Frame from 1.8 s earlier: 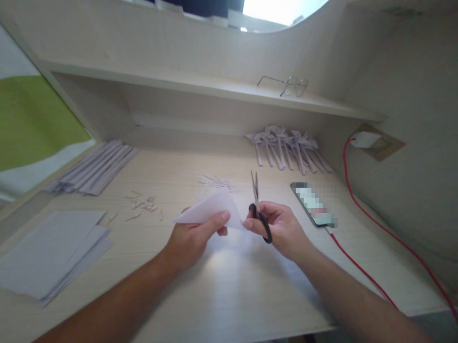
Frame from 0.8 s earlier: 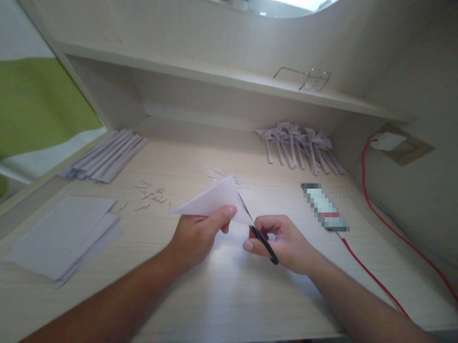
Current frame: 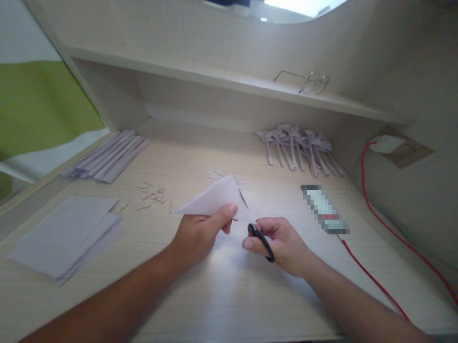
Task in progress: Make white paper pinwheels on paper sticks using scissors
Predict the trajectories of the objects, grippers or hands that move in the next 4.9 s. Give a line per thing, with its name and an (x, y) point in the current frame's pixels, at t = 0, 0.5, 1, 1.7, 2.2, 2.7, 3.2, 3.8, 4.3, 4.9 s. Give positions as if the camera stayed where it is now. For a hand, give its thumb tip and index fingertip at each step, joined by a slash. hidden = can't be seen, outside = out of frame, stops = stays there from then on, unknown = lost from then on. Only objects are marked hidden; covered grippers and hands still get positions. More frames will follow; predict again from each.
white creased paper square: (218, 199) (221, 197) (223, 198) (226, 203) (228, 204) (228, 208) (248, 248) (247, 238) (244, 234) (239, 230)
black-handled scissors: (254, 229) (255, 230) (257, 229) (259, 229) (261, 229) (261, 223) (277, 216) (280, 213) (280, 208) (276, 208)
left hand: (235, 206)/(225, 231) (232, 201)/(224, 225) (234, 203)/(225, 228) (237, 208)/(226, 231) (239, 211)/(229, 234) (243, 219)/(232, 238) (249, 224)/(240, 240) (250, 220)/(245, 231) (249, 217)/(237, 232) (245, 212)/(233, 227)
right hand: (240, 245)/(258, 249) (239, 244)/(256, 249) (240, 243)/(257, 248) (241, 241)/(257, 247) (242, 239)/(256, 246) (245, 231)/(257, 242) (251, 230)/(258, 232) (255, 223)/(260, 226) (255, 218)/(262, 222) (253, 217)/(261, 225)

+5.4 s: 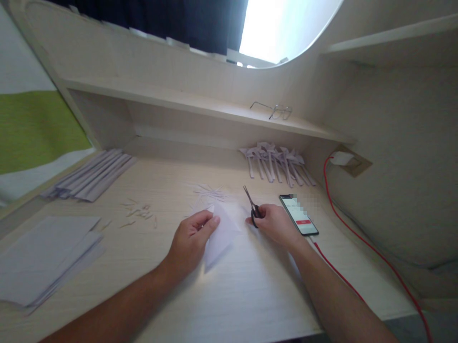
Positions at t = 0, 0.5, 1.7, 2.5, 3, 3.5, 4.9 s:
white creased paper square: (220, 235) (222, 233) (228, 209) (229, 229) (232, 235) (233, 238) (227, 225)
left hand: (220, 219)/(214, 234) (222, 217)/(217, 232) (210, 206)/(212, 214) (218, 212)/(216, 217) (223, 218)/(221, 224) (226, 227)/(227, 229) (217, 213)/(215, 223)
right hand: (249, 220)/(255, 222) (257, 217)/(261, 220) (238, 224)/(238, 225) (239, 225)/(235, 225) (234, 233)/(234, 234) (236, 231)/(239, 237) (235, 227)/(238, 233)

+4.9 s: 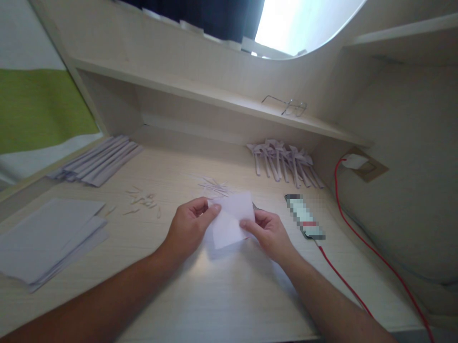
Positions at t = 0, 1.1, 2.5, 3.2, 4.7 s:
white creased paper square: (231, 220) (227, 230) stops
right hand: (240, 223)/(242, 229) (248, 223)/(237, 217) stops

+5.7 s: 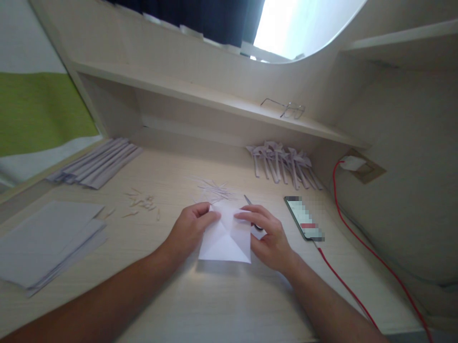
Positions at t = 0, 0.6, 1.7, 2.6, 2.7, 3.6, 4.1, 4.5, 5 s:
white creased paper square: (226, 232) (227, 231) (226, 230) (225, 229) (225, 229) (222, 223) (229, 211) (231, 220) (224, 207)
left hand: (223, 216)/(217, 222) (225, 214)/(217, 222) (225, 211)/(217, 221) (222, 209)/(219, 218) (222, 209)/(219, 217) (219, 207)/(217, 211) (222, 210)/(218, 207) (225, 219)/(224, 226) (222, 209)/(222, 212)
right hand: (246, 230)/(235, 218) (248, 229)/(236, 217) (247, 230)/(236, 217) (245, 229)/(236, 217) (245, 228)/(236, 217) (251, 220)/(244, 205) (253, 207)/(250, 213) (247, 211)/(249, 220) (261, 221)/(267, 224)

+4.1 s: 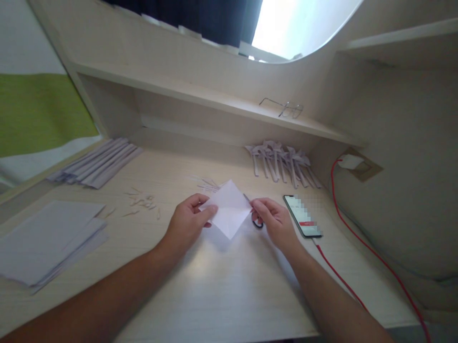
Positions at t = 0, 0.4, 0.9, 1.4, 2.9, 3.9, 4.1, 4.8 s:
white creased paper square: (228, 209) (230, 218) (223, 205) (219, 195) (212, 187) (213, 188) (213, 188) (218, 193)
black-handled scissors: (255, 212) (255, 212) (255, 213) (259, 203) (242, 221) stops
left hand: (221, 207)/(217, 205) (224, 217)/(224, 224) (221, 207)/(221, 210) (221, 203)/(218, 201) (212, 193)/(208, 196) (212, 194)/(207, 198) (212, 194)/(208, 197) (216, 199)/(212, 201)
right hand: (252, 204)/(249, 211) (246, 209)/(248, 218) (260, 219)/(266, 221) (261, 208)/(262, 216) (239, 235)/(247, 232) stops

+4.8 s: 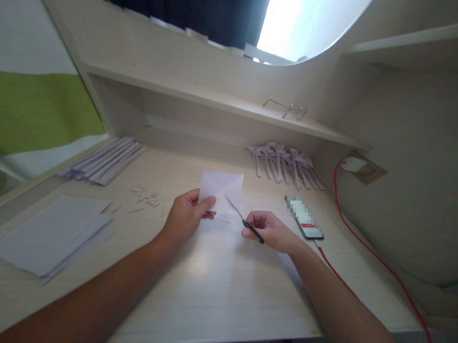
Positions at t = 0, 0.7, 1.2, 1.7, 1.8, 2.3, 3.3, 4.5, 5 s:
white creased paper square: (221, 192) (222, 194) (223, 194) (212, 184) (209, 181) (231, 217) (211, 184) (215, 187) (221, 194)
black-handled scissors: (245, 222) (245, 221) (245, 221) (246, 225) (249, 220) (258, 211) (242, 227) stops
left hand: (219, 198)/(216, 200) (221, 200)/(218, 202) (221, 201)/(217, 203) (209, 190)/(206, 191) (205, 189)/(202, 188) (227, 212)/(225, 214) (206, 192)/(202, 206) (211, 195)/(205, 209) (216, 200)/(209, 213)
right hand: (240, 235)/(251, 233) (239, 234)/(253, 233) (239, 234)/(253, 234) (241, 242)/(251, 235) (243, 233)/(254, 228) (245, 224)/(253, 223) (233, 244)/(242, 243) (235, 239)/(251, 245) (234, 241)/(247, 242)

